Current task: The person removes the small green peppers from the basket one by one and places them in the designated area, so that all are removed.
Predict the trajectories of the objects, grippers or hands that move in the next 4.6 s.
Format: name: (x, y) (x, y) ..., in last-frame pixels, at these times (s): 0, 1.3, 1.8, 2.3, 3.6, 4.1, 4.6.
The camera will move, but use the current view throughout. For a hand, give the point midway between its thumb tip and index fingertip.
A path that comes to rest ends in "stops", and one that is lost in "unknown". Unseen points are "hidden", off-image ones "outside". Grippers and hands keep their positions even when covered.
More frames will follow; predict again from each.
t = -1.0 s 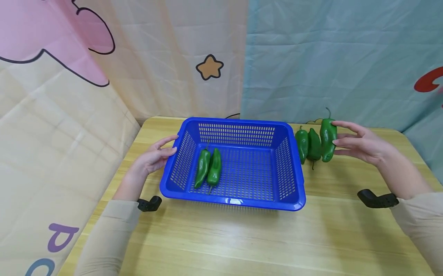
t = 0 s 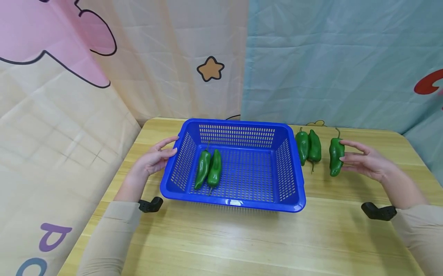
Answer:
green pepper: (336, 156) (331, 156) (329, 150) (328, 147) (323, 146) stops
right hand: (344, 151) (335, 151) (332, 145) (331, 140) (333, 139) (334, 140) (321, 144)

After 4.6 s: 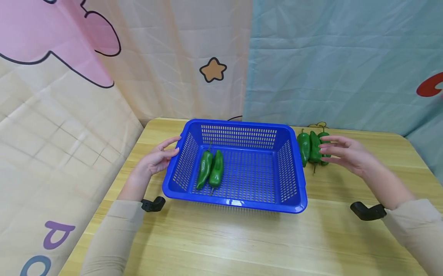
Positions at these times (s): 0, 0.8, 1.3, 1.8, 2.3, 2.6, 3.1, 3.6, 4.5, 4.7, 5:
right hand: (323, 145) (286, 151) (260, 150) (247, 148) (233, 149) (224, 156) (218, 161) (214, 164) (216, 163) (217, 162) (219, 160)

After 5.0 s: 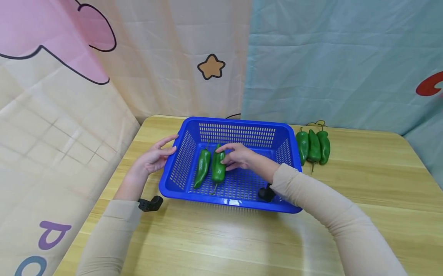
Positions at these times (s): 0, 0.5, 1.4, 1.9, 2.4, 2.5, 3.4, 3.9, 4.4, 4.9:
green pepper: (219, 166) (222, 162) (233, 151) (245, 146) (254, 143) (257, 142) (279, 139) (293, 138) (306, 141) (319, 144)
right hand: (217, 158) (221, 154) (235, 140) (246, 134) (257, 130) (259, 130) (282, 127) (298, 126) (312, 130) (325, 133)

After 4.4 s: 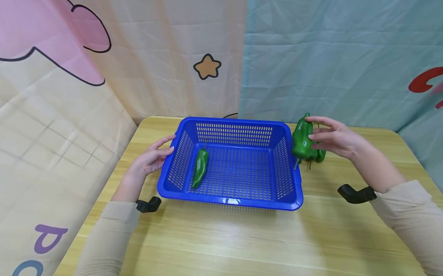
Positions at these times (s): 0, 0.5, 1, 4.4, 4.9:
green pepper: (302, 140) (318, 142) (323, 146) (332, 146) (333, 147)
right hand: (308, 128) (321, 131) (328, 137) (338, 137) (342, 138)

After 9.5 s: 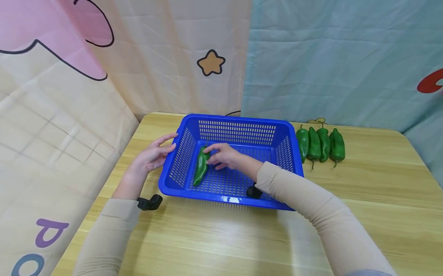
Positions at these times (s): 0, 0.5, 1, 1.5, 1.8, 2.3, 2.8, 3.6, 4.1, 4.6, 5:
green pepper: (202, 165) (201, 165) (203, 165) (204, 165) (204, 165) (204, 162) (204, 158) (216, 146) (231, 138) (246, 133) (258, 133)
right hand: (203, 159) (200, 160) (200, 160) (202, 160) (202, 161) (202, 157) (203, 152) (218, 139) (234, 131) (249, 126) (262, 126)

